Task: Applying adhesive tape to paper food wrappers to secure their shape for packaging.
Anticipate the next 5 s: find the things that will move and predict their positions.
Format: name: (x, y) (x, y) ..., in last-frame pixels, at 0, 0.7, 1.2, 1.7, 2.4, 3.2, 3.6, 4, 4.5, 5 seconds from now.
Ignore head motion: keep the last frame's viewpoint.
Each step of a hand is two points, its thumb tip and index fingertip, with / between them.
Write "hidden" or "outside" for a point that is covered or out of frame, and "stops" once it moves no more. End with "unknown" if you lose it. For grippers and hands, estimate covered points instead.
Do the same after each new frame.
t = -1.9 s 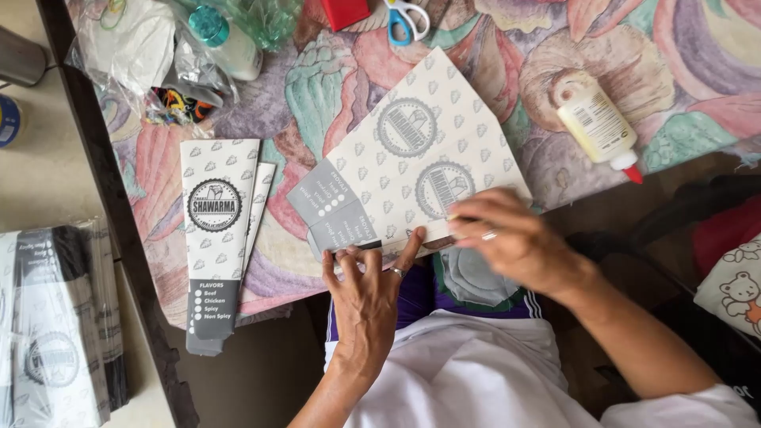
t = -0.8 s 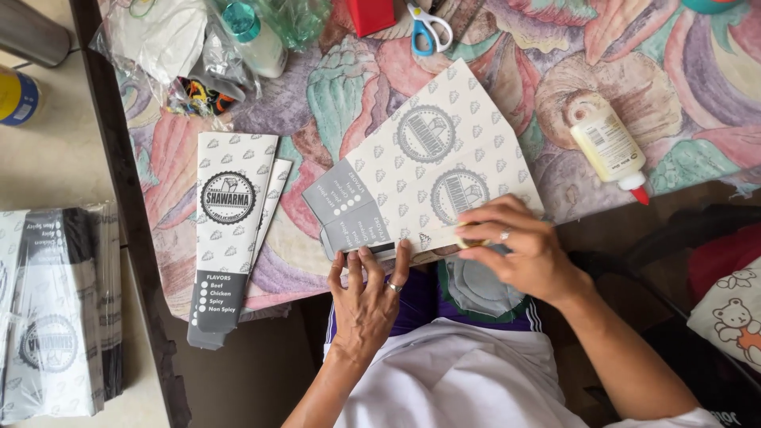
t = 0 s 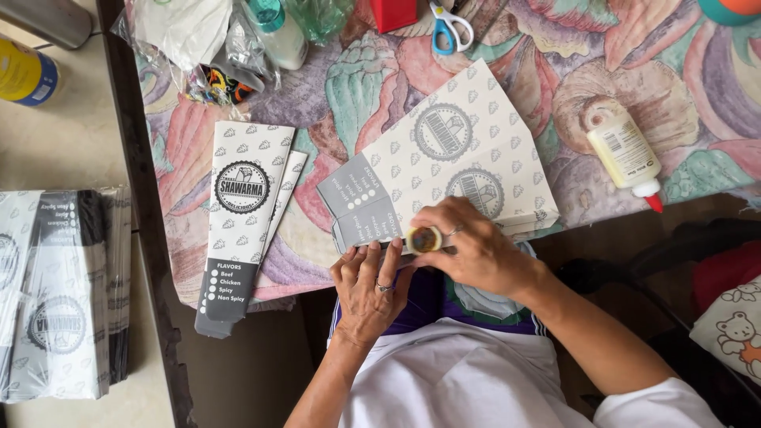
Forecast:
small roll of adhesive tape: (424, 239) (545, 221) (404, 247) (408, 247) (533, 216) (576, 214) (403, 243) (394, 244) (362, 240) (330, 236)
left hand: (408, 261)/(398, 237) (420, 261)/(409, 239) (403, 261)/(393, 236) (426, 266)/(404, 231) (415, 262)/(405, 240) (413, 261)/(404, 239) (420, 272)/(412, 243) (418, 263)/(409, 241) (348, 254)/(346, 242) (326, 239)/(323, 225)
right hand: (416, 259)/(414, 223) (529, 238)/(542, 215) (391, 259)/(390, 205) (439, 248)/(435, 234) (513, 226)/(536, 224) (553, 223)/(577, 202) (393, 252)/(394, 220) (439, 247)/(437, 237) stops

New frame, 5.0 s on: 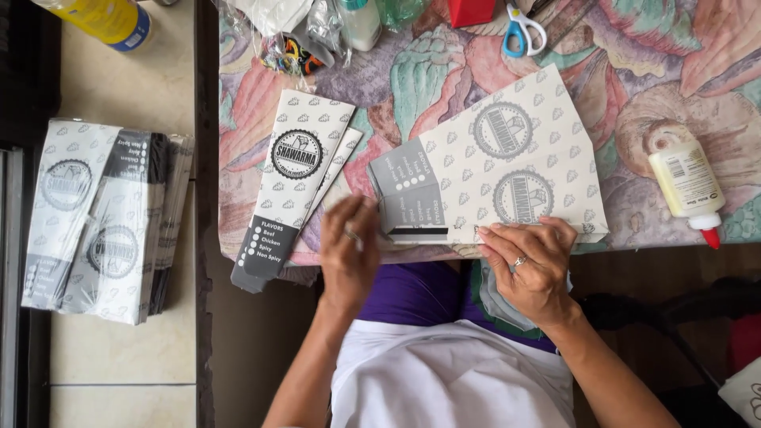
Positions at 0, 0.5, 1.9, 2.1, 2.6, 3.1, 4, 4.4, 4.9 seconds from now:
small roll of adhesive tape: (375, 213) (345, 204) stops
printed shawarma paper wrapper: (495, 166) (496, 165) (522, 127) (527, 114) (493, 161) (485, 175) (489, 193) stops
left hand: (373, 214)/(374, 200) (402, 229)/(407, 235) (458, 255)/(455, 236) (460, 254)/(455, 237) (457, 239)/(447, 208) (461, 241)/(445, 208) (430, 229)/(432, 217) (405, 200)/(414, 197) (405, 200)/(413, 204)
right hand: (479, 243)/(481, 232) (479, 243)/(479, 230) (543, 188)/(543, 203) (527, 183)/(530, 210) (455, 220)/(457, 209) (470, 110)/(473, 105) (464, 211)/(462, 210) (466, 212)/(465, 213) (536, 232)/(529, 230)

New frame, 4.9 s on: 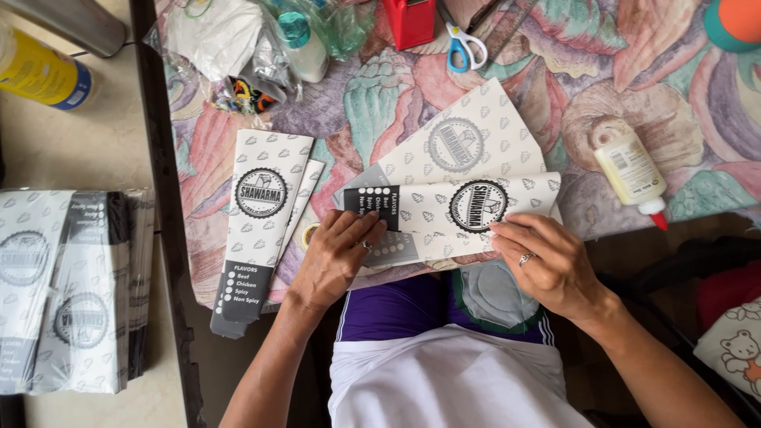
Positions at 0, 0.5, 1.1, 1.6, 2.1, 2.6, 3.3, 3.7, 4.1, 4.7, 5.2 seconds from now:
left hand: (371, 229)/(379, 231) (377, 225)/(385, 224) (380, 224)/(383, 224) (378, 225)/(384, 227) (391, 225)/(393, 231) (403, 230)/(413, 229) (414, 242)/(420, 234) (473, 278)/(459, 223) (407, 249)/(424, 228) (391, 232)/(406, 223) (442, 256)/(424, 238)
right hand: (500, 240)/(493, 239) (509, 240)/(502, 242) (519, 229)/(512, 232) (513, 234)/(511, 236) (513, 235)/(512, 236) (519, 238)/(501, 234) (514, 235)/(488, 233) (532, 228)/(486, 231) (496, 233)/(491, 236) (524, 222)/(482, 230) (514, 232)/(477, 233)

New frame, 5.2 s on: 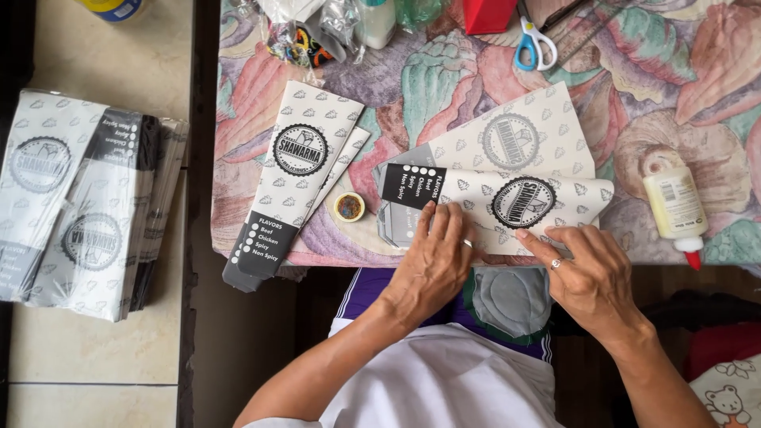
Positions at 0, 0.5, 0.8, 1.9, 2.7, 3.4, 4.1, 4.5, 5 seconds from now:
small roll of adhesive tape: (348, 207) (348, 207) (396, 197) (558, 164) (600, 169) (640, 174) (640, 174) (636, 176) (511, 169)
left hand: (478, 248)/(461, 227) (468, 258)/(485, 230) (475, 253)/(487, 234) (463, 250)/(506, 222) (481, 266)/(506, 228) (454, 222)/(470, 217) (423, 202)/(446, 205) (466, 242)/(459, 208) (469, 247)/(496, 220)
right hand: (556, 238)/(519, 232) (424, 211)/(399, 211) (375, 207)/(367, 209) (563, 181)/(554, 164) (481, 178)/(471, 176) (561, 240)/(560, 239) (571, 240)/(565, 238) (607, 198)/(619, 179) (513, 178)/(505, 171)

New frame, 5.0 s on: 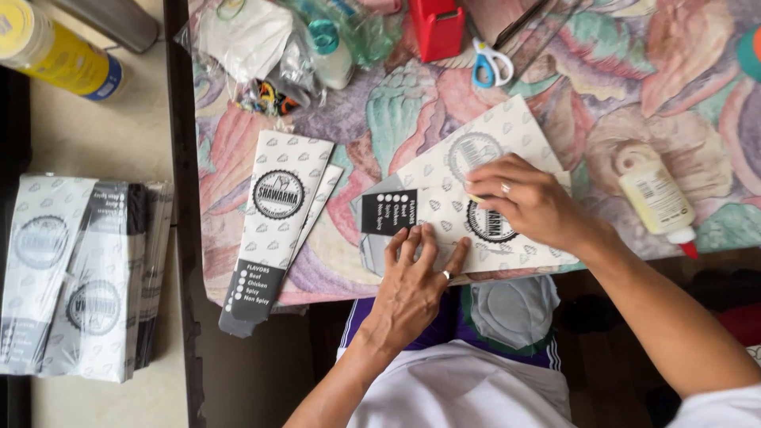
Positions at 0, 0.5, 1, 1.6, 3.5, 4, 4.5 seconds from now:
small roll of adhesive tape: (474, 190) (367, 199) (535, 180) (573, 170) (604, 170) stops
printed shawarma paper wrapper: (464, 218) (472, 217) (467, 216) (469, 219) (274, 204) (270, 215) (270, 215)
printed shawarma paper wrapper: (470, 146) (470, 146) (470, 146) (470, 146) (470, 146) (470, 146) (468, 191)
left hand: (447, 270)/(468, 241) (446, 271)/(466, 242) (438, 273)/(464, 239) (432, 264)/(464, 239) (282, 266)/(252, 223) (418, 271)/(412, 241) (443, 266)/(429, 251)
right hand: (478, 198)/(469, 193) (367, 208)/(364, 204) (545, 194)/(538, 187) (569, 182)/(565, 175) (553, 399)/(548, 395) outside (524, 284)/(527, 281)

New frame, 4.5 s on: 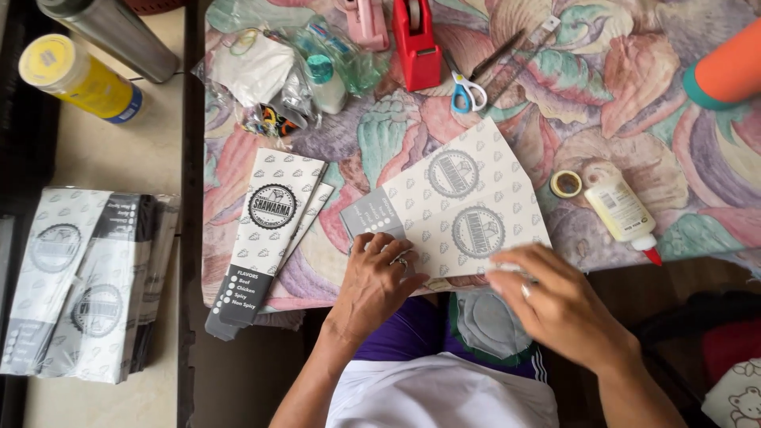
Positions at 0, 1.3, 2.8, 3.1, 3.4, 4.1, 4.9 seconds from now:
left hand: (426, 273)/(413, 259) (429, 277)/(410, 268) (427, 274)/(414, 264) (428, 277)/(415, 262) (427, 275)/(414, 263) (425, 273)/(417, 267) (387, 277)/(385, 274)
right hand: (492, 280)/(496, 278) (483, 266)/(481, 265) (473, 264)/(474, 264) (471, 262)/(474, 264) (472, 262)/(474, 264) (461, 260)/(463, 261) (433, 264)/(433, 269)

